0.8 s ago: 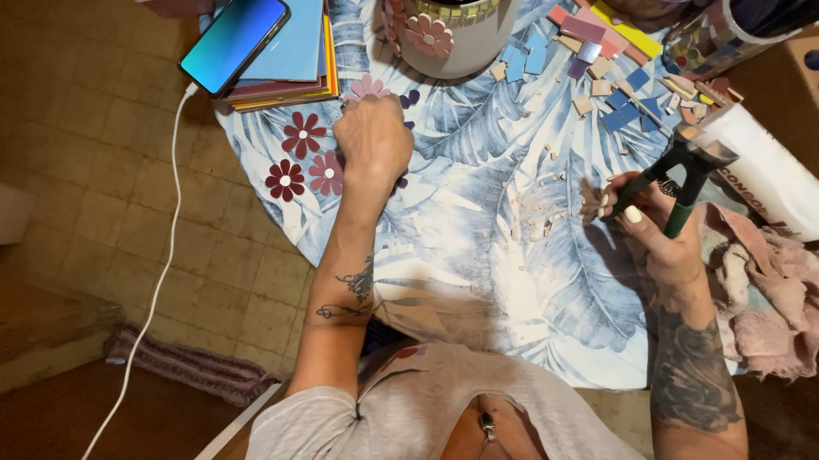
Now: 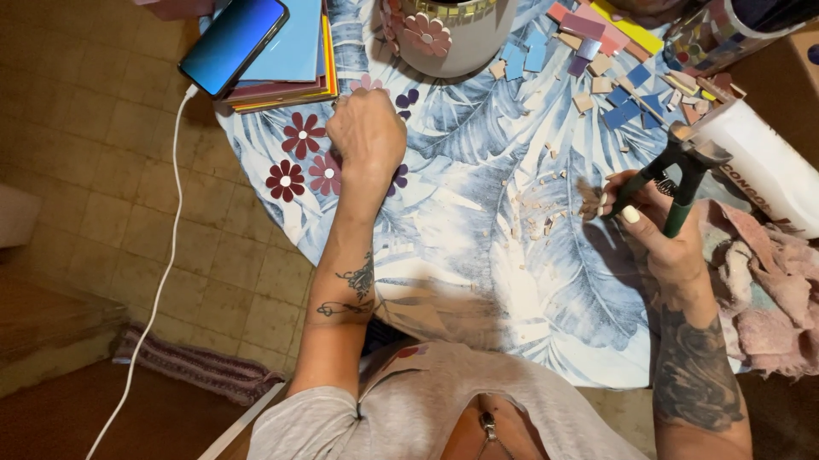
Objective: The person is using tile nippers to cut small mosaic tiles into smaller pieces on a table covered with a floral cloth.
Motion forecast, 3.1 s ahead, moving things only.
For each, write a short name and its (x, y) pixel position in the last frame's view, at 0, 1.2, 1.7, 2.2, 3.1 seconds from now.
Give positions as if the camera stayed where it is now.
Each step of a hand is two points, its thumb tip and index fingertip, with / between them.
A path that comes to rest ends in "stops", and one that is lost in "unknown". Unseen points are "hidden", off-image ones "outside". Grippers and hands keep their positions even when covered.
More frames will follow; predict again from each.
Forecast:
green-handled tile nippers: (674, 171) (672, 173) (667, 173) (665, 179) (597, 179)
small purple tile piece: (589, 50) (589, 50) hidden hidden (530, 166)
left hand: (376, 112)/(382, 115) (531, 115)/(561, 94) (570, 45)/(595, 30) (581, 89)/(608, 87) (532, 174)/(537, 160)
right hand: (625, 217)/(614, 183) (627, 214)/(615, 185) (624, 223)/(606, 189) (622, 219)/(603, 196) (613, 207)/(612, 175)

